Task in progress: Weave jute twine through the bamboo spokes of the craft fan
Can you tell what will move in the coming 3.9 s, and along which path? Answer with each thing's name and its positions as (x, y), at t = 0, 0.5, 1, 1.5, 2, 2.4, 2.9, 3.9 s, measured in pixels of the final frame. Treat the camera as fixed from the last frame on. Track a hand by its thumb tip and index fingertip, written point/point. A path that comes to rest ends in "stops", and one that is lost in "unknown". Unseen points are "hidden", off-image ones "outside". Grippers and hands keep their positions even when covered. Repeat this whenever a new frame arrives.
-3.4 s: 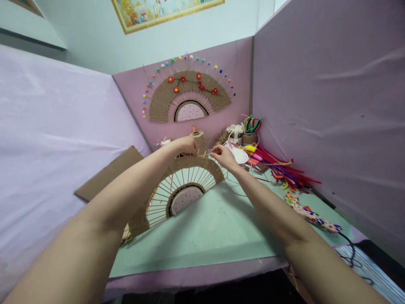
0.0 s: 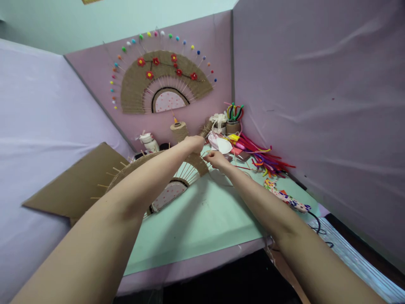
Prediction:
woven bamboo craft fan: (166, 177) (167, 182) (166, 182) (165, 182) (156, 177) (147, 179) stops
jute twine strand: (208, 158) (210, 158) (208, 156) (208, 162) (204, 160) (203, 167) (208, 173) (212, 179)
left hand: (198, 158)/(200, 151) (205, 163)/(205, 157) (205, 161)/(204, 158) (204, 159)/(203, 158) (188, 142)/(189, 143) (182, 136)/(182, 139) (189, 137)/(186, 137) (196, 133)/(189, 135)
right hand: (203, 158)/(207, 160) (207, 159)/(209, 161) (208, 155)/(208, 157) (207, 164)/(208, 166) (200, 147)/(201, 149) (196, 147)/(198, 151) (203, 148)/(205, 152) (213, 146)/(216, 140)

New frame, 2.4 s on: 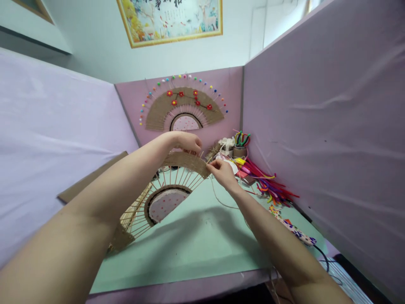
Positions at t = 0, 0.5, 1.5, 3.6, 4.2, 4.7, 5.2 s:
woven bamboo craft fan: (163, 187) (167, 187) (171, 186) (183, 204) (180, 200) (162, 118) (165, 142)
jute twine strand: (213, 184) (217, 190) (221, 196) (233, 215) (231, 221) (218, 201) (192, 212)
left hand: (198, 154)/(198, 157) (206, 156)/(202, 156) (213, 154)/(206, 154) (231, 172)/(224, 157) (221, 190)/(227, 172) (155, 118)/(144, 92) unknown
right hand: (208, 166)/(210, 169) (215, 167)/(216, 171) (224, 166)/(227, 162) (237, 172)/(240, 183) (238, 176)/(243, 190) (196, 125)/(201, 133) (185, 184)/(186, 189)

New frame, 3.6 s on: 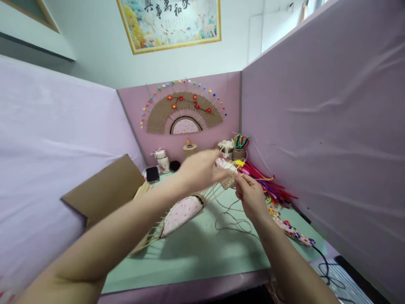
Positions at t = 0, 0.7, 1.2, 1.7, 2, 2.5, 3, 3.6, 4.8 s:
woven bamboo craft fan: (182, 204) (180, 201) (163, 122) (166, 144) (167, 155) (187, 194) (188, 197) stops
jute twine strand: (232, 215) (226, 222) (210, 203) (190, 213) (199, 209) (225, 234) (232, 230) (228, 232) (237, 238)
left hand: (229, 173)/(222, 158) (220, 191)/(226, 173) (156, 122)/(146, 98) unknown
right hand: (235, 174)/(238, 185) (236, 177)/(241, 191) (195, 129)/(199, 136) (184, 185)/(185, 190) (209, 196)/(206, 192) (219, 212)/(222, 208) (225, 222)/(228, 216) (229, 230)/(232, 230) (247, 236)/(243, 233)

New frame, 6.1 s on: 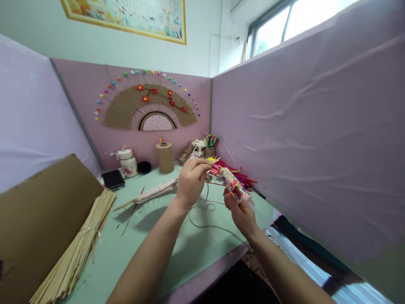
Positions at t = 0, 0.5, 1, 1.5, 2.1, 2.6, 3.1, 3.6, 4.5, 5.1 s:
jute twine strand: (200, 215) (200, 215) (200, 215) (200, 215) (200, 215) (200, 215) (200, 215) (200, 215) (211, 213) (216, 214)
floral patterned glue gun: (234, 186) (229, 185) (230, 186) (231, 187) (231, 187) (231, 187) (229, 186) (236, 183) (245, 198) (245, 198)
left hand: (207, 166)/(212, 169) (208, 170)/(213, 173) (209, 171)/(213, 173) (210, 172)/(214, 175) (210, 173)/(214, 175) (210, 172)/(213, 175) (207, 172)/(211, 174) (206, 171)/(210, 174) (213, 174)/(215, 172) (212, 174)/(215, 167)

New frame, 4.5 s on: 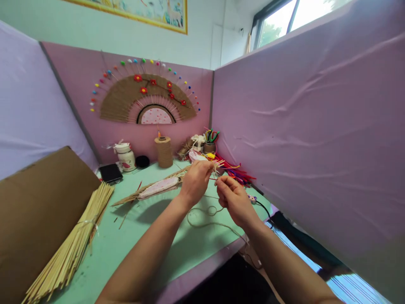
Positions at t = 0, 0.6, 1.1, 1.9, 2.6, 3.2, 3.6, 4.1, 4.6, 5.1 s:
woven bamboo craft fan: (163, 183) (164, 184) (167, 187) (174, 199) (177, 202) (178, 202) (178, 203) (176, 204) (176, 207) (174, 208)
jute twine strand: (210, 209) (214, 210) (217, 210) (222, 209) (219, 215) (225, 217) (220, 213) stops
left hand: (212, 170)/(214, 168) (211, 170)/(215, 163) (213, 182)/(217, 178) (213, 227)/(221, 222) (222, 231)/(223, 229) (219, 236)/(223, 232) (217, 240)/(225, 235) (216, 241)/(223, 231) (213, 248)/(224, 234) (210, 251)/(221, 235)
right hand: (214, 182)/(217, 186) (228, 183)/(225, 188) (224, 176)/(223, 181) (224, 207)/(226, 211) (221, 213)/(223, 216) (230, 220)/(232, 222) (222, 215)/(224, 216) (221, 213)/(221, 214) (222, 213)/(225, 212) (224, 214)/(227, 217)

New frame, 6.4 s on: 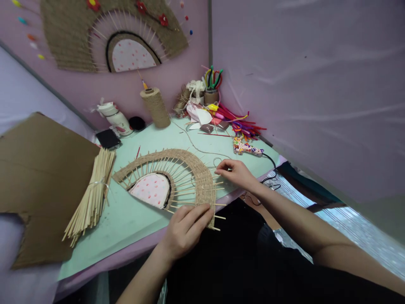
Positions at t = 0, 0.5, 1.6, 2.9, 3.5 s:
woven bamboo craft fan: (163, 176) (160, 178) (105, 136) (121, 163) (126, 167)
jute twine strand: (216, 166) (224, 156) (160, 194) (157, 207) (189, 204)
left hand: (201, 220)/(213, 211) (197, 222)/(208, 213) (100, 166)/(102, 158) (107, 193)/(111, 170) (107, 186)/(115, 174)
right hand: (215, 171)/(217, 172) (204, 168)/(206, 171) (59, 110)/(85, 119) (108, 178)/(118, 180) (110, 167)/(119, 167)

